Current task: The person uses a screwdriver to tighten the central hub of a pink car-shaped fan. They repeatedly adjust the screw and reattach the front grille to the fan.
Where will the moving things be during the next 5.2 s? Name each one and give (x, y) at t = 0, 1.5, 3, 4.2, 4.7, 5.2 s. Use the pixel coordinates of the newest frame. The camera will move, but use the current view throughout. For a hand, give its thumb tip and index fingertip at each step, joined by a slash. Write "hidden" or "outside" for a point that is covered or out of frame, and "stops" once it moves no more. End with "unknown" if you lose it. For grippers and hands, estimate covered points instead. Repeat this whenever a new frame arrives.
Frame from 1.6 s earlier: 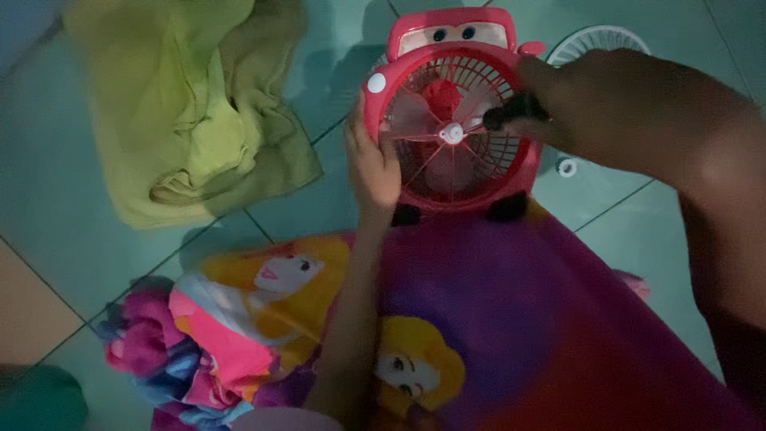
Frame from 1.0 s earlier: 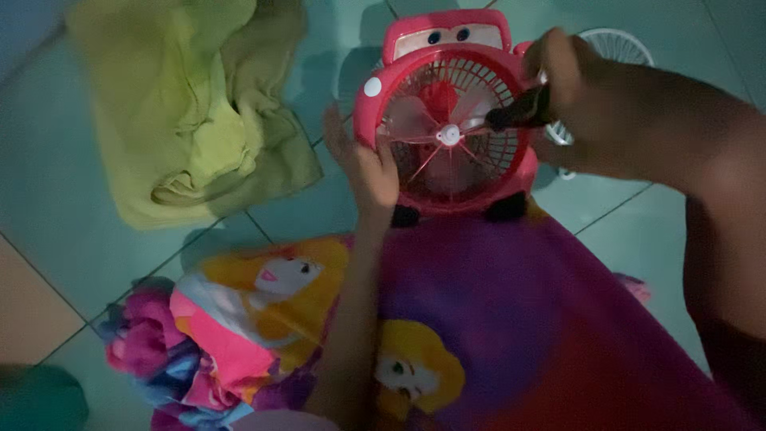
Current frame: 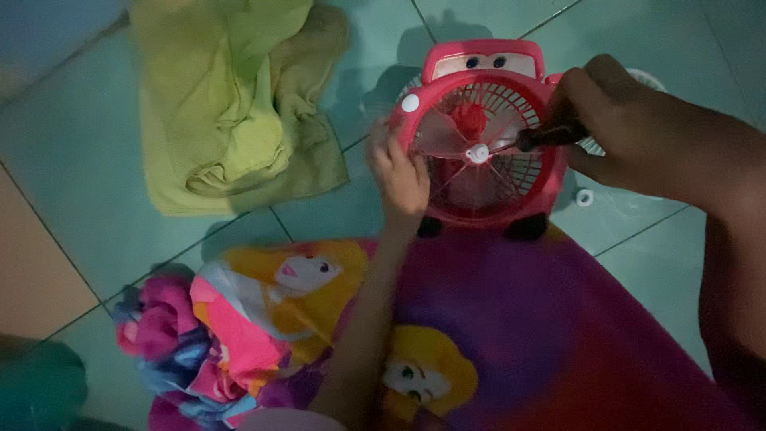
left hand: (416, 153)/(392, 122) (411, 141)/(397, 110) (418, 161)/(406, 117) stops
right hand: (567, 156)/(566, 107) (554, 109)/(603, 113) (566, 145)/(566, 104) (563, 149)/(586, 102) (563, 125)/(596, 107) (577, 153)/(587, 115)

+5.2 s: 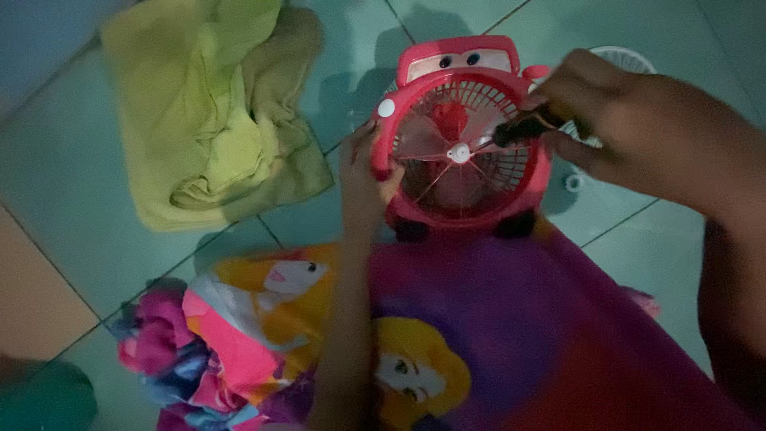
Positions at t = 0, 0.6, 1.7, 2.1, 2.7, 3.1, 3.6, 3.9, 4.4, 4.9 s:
black and orange screwdriver: (521, 128) (530, 126) (498, 132) (508, 137) (521, 128) (519, 132) (508, 141) (524, 121) (506, 122) (504, 121)
left hand: (399, 165)/(380, 122) (402, 161)/(377, 123) (394, 152)/(377, 122) (389, 158)/(373, 123) (388, 153)/(361, 128) (390, 156)/(348, 136) (390, 155)/(359, 132) stops
right hand: (548, 149)/(555, 109) (539, 143)/(568, 82) (496, 149)/(520, 106) (525, 121)/(556, 87) (537, 146)/(551, 107) (539, 118)/(557, 92) (503, 158)/(504, 119) (494, 111)/(519, 90) (496, 122)/(527, 89) (501, 127)/(512, 92)

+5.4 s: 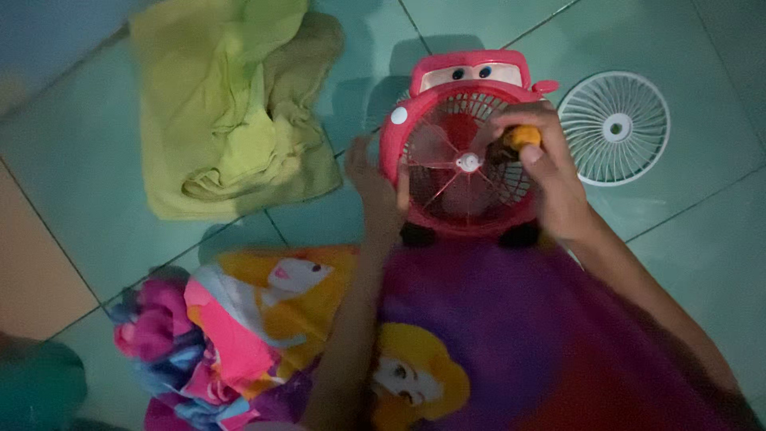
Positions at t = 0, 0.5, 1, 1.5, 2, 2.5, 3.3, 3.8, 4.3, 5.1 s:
black and orange screwdriver: (511, 145) (526, 131) (530, 137) (555, 134) (680, 154) (582, 186) (608, 178) (627, 193) (592, 185) (608, 202)
left hand: (402, 162)/(369, 138) (402, 163)/(365, 141) (401, 162)/(367, 144) (401, 165)/(375, 140) (402, 167)/(372, 141) (401, 163)/(370, 139) (402, 162)/(379, 136) (415, 173)/(414, 155) (461, 187)/(457, 189) (524, 194)/(524, 182)
right hand: (512, 155)/(505, 120) (538, 133)/(540, 99) (527, 138)/(543, 92) (555, 97)/(578, 92) (664, 131)/(657, 160) (567, 184)/(572, 174) (588, 172)/(593, 172) (582, 169)/(582, 167) (544, 173)/(548, 170) (607, 160)/(606, 169)

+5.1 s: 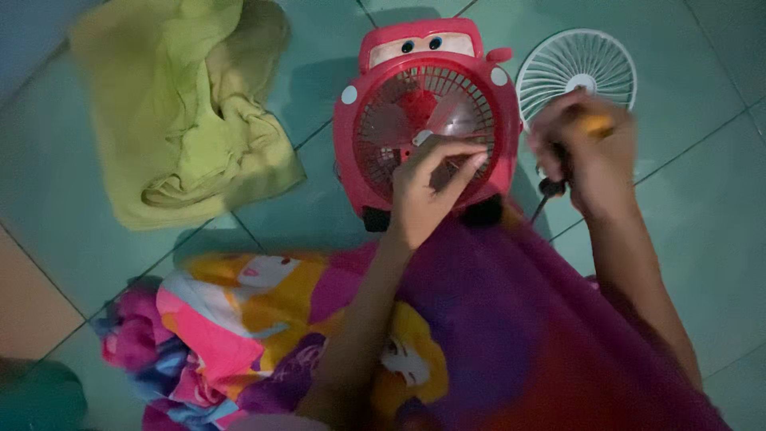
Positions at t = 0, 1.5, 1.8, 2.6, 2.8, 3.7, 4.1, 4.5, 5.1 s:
black and orange screwdriver: (564, 162) (598, 140) (595, 143) (599, 139) (605, 148) (604, 147) (605, 148) (599, 149) (613, 136)
small metal screw: (487, 148) (492, 161) (488, 159) (487, 145) (491, 147) (483, 151) (482, 154) (479, 156) (508, 144)
left hand: (477, 161)/(476, 148) (479, 168)/(487, 156) (475, 167)/(482, 155) (480, 155)/(483, 141) (480, 155)/(485, 143) (477, 163)/(483, 145) (484, 167)/(484, 155) (478, 169)/(478, 155) (367, 145)/(362, 171)
right hand: (559, 117)/(559, 127) (758, 112)/(668, 132) (715, 101)/(673, 143) (715, 103)/(681, 133) (729, 121)/(686, 151) (734, 116)/(694, 151) (741, 116)/(698, 146) (725, 113)/(686, 155) (741, 113)/(691, 131)

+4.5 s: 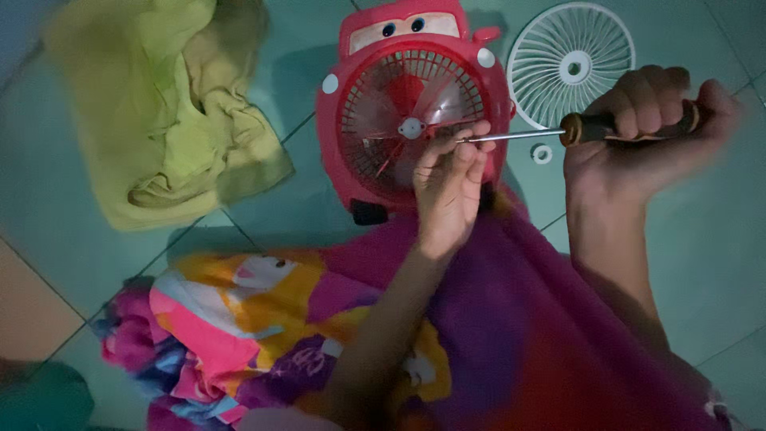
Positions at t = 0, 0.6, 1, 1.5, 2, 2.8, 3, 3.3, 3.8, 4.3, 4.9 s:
black and orange screwdriver: (586, 128) (604, 113) (547, 89) (503, 68) (483, 73) (441, 80) (422, 88) (397, 79) (392, 79) (420, 96) (412, 99)
small metal screw: (461, 141) (496, 127) (445, 133) (420, 128) hidden hidden hidden hidden hidden hidden hidden
left hand: (460, 154)/(459, 141) (347, 135)/(345, 162) (352, 147)/(346, 166) (330, 136)/(342, 174) (353, 137)/(352, 126) (343, 134)/(317, 110) (344, 132)/(313, 108) (343, 133)/(313, 109) (349, 135)/(302, 112) (342, 135)/(319, 113) (344, 137)/(321, 118)
right hand: (718, 84)/(676, 130) (738, 82)/(685, 104) (677, 33)/(616, 69) outside/(557, 34) outside/(518, 44) (470, 14)/(439, 72) (440, 31)/(424, 70) (403, 84)/(393, 55) (399, 81)/(387, 40) (381, 103)/(408, 57) (370, 113)/(401, 70)

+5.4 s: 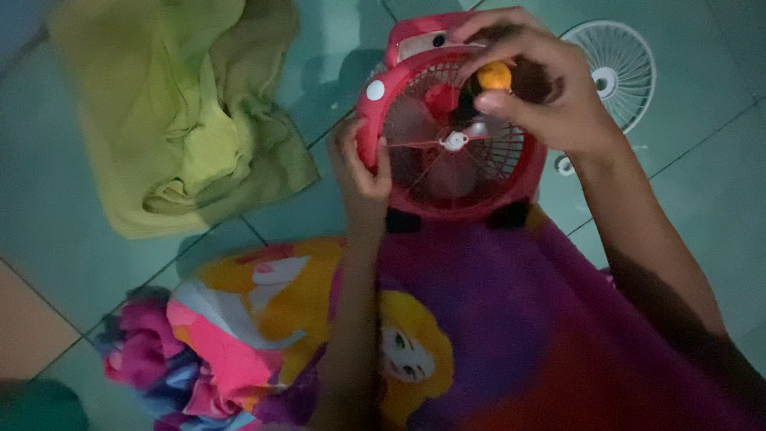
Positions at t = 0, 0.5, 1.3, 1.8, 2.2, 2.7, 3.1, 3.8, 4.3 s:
black and orange screwdriver: (483, 89) (457, 108) (476, 103) (478, 85) (466, 116) (486, 99) (473, 103) (476, 87) (493, 96)
left hand: (382, 139)/(362, 120) (385, 137)/(357, 113) (476, 132)/(443, 98) (477, 128)/(482, 52) (449, 153)/(451, 103) (472, 122)/(445, 98) (471, 134)/(440, 92) (469, 119)/(442, 60) (476, 130)/(474, 88)
right hand: (475, 99)/(481, 68) (449, 118)/(430, 99) (450, 120)/(481, 85) (480, 89)/(444, 61) (456, 142)/(447, 109) (465, 89)/(483, 74) (478, 123)/(450, 89) (451, 89)/(495, 70) (505, 99)/(466, 76)

